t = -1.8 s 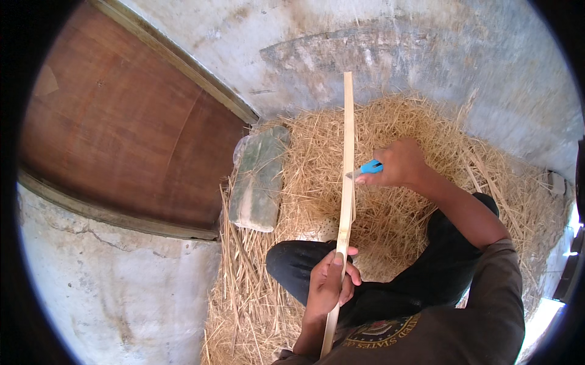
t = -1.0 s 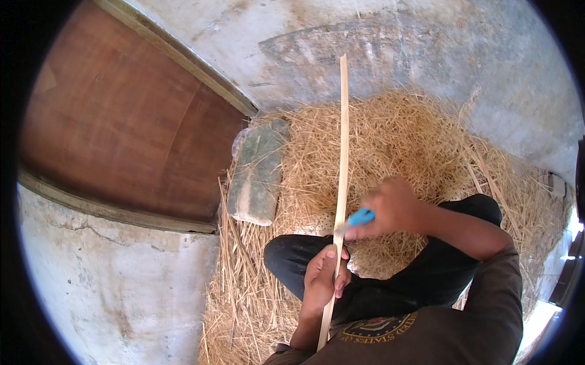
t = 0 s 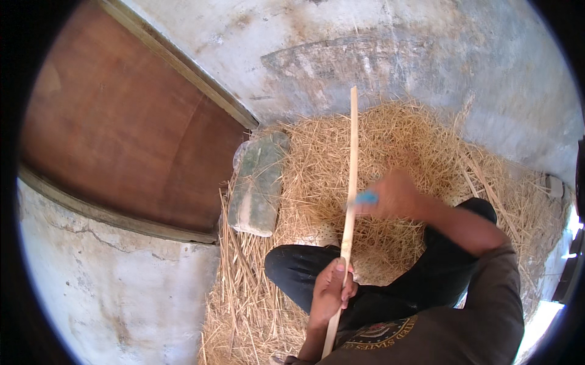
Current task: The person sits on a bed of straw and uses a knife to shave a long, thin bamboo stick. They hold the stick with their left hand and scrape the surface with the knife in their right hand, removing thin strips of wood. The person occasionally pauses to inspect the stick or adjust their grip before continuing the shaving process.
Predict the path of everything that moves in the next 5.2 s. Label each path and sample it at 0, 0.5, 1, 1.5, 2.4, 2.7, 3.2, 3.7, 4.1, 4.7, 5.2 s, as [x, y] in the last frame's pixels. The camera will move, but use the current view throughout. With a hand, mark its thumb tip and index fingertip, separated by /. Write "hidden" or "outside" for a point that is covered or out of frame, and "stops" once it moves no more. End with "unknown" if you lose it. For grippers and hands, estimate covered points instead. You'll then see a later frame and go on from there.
long thin bamboo stick: [349, 222] [343, 217] [340, 217] [350, 218] [341, 202] [337, 210] [347, 216] [343, 220] [345, 215] [350, 219] [414, 240]
blue utility knife: [365, 199] [367, 195] [357, 210] [370, 159] [364, 185] [359, 201] [371, 143] [387, 159] [367, 185] [369, 175] [366, 189]
left hand: [339, 263]/[352, 272] [333, 259]/[347, 267] [334, 265]/[344, 271] [340, 272]/[349, 277] [340, 246]/[348, 247] [339, 251]/[343, 253] [347, 268]/[351, 268] [342, 268]/[349, 268] [342, 263]/[350, 263] [348, 272]/[355, 274] [369, 317]/[373, 316]
right hand: [357, 206]/[384, 194] [356, 214]/[383, 201] [349, 221]/[377, 204] [361, 172]/[389, 160] [355, 210]/[386, 193] [354, 223]/[379, 193] [361, 149]/[392, 147] [373, 169]/[403, 170] [357, 209]/[388, 194] [364, 185]/[392, 171] [419, 87]/[435, 110]

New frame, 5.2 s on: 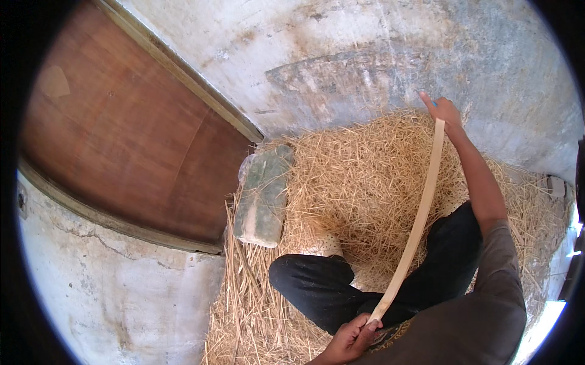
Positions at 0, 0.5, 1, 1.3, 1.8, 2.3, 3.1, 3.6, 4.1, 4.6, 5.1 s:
long thin bamboo stick: [412, 245] [340, 218] [348, 219] [352, 222] [356, 223] [393, 236] [345, 225] [347, 226] [385, 242] [341, 224] [346, 222]
blue utility knife: [366, 198] [363, 212] [364, 217] [368, 201] [371, 203] [367, 203] [360, 205] [361, 197] [424, 106] [362, 192] [368, 170]
left hand: [371, 320]/[375, 319] [335, 261]/[347, 266] [340, 260]/[352, 269] [344, 261]/[355, 270] [347, 264]/[357, 272] [366, 297]/[374, 300] [341, 264]/[350, 269] [344, 270]/[352, 277] [364, 303]/[369, 306] [340, 269]/[345, 269] [345, 268]/[349, 272]
right hand: [414, 98]/[431, 120] [356, 227]/[381, 211] [359, 226]/[383, 207] [362, 218]/[389, 201] [363, 211]/[389, 196] [424, 98]/[439, 123] [353, 218]/[381, 204] [354, 211]/[379, 198] [405, 107]/[425, 127] [352, 217]/[381, 204] [356, 186]/[385, 179]

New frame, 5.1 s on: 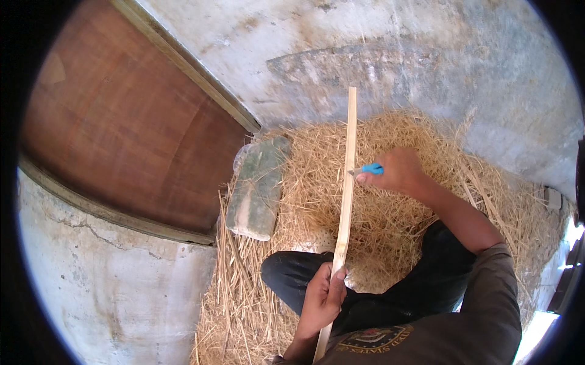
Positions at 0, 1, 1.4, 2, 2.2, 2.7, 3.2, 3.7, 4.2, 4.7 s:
long thin bamboo stick: [345, 224] [345, 223] [343, 220] [365, 232] [380, 242] [341, 226] [355, 230] [346, 229] [340, 232] [339, 234]
blue utility knife: [369, 170] [379, 187] [361, 203] [391, 126] [433, 102] [356, 230] [372, 167] [361, 206] [352, 236] [352, 230]
left hand: [342, 272]/[345, 275] [342, 273]/[347, 260] [342, 271]/[341, 251] [358, 295]/[357, 274] [357, 310]/[357, 289] [337, 278]/[336, 257] [347, 284]/[345, 264] [346, 285]/[342, 266] [341, 279]/[334, 263] [339, 276]/[331, 258]
right hand: [356, 185]/[386, 179] [370, 196]/[396, 194] [352, 225]/[382, 201] [378, 128]/[405, 137] [421, 96]/[438, 119] [350, 243]/[379, 221] [354, 200]/[385, 190] [353, 220]/[383, 204] [345, 251]/[374, 228] [347, 245]/[371, 224]

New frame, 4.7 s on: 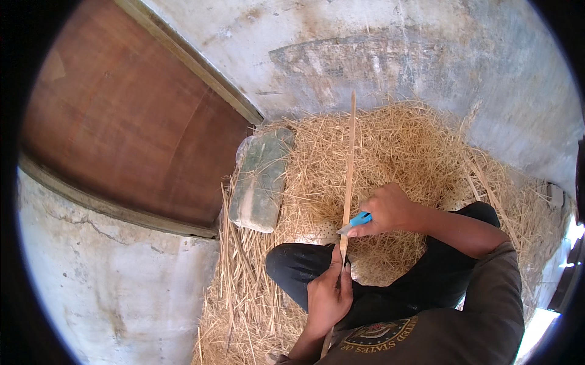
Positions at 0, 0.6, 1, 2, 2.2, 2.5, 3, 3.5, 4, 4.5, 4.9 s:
long thin bamboo stick: [346, 224] [349, 228] [362, 234] [357, 205] [356, 208] [356, 213] [372, 214] [349, 212] [355, 214] [357, 209] [365, 212]
blue utility knife: [358, 220] [364, 194] [389, 135] [365, 222] [374, 181] [377, 174] [397, 117] [378, 197] [373, 183] [366, 213] [372, 213]
left hand: [346, 267]/[338, 249] [347, 276]/[342, 258] [355, 300]/[351, 280] [354, 264]/[350, 243] [353, 268]/[347, 245] [354, 275]/[349, 252] [363, 290]/[359, 266] [340, 268]/[349, 248] [351, 266]/[351, 244] [353, 268]/[350, 247] [356, 277]/[358, 255]
right hand: [353, 236]/[378, 214] [358, 198]/[385, 188] [377, 138]/[404, 147] [363, 230]/[394, 210] [364, 205]/[394, 193] [364, 198]/[393, 186] [385, 127]/[412, 131] [372, 200]/[402, 191] [362, 212]/[392, 195] [360, 228]/[388, 203] [370, 210]/[397, 194]

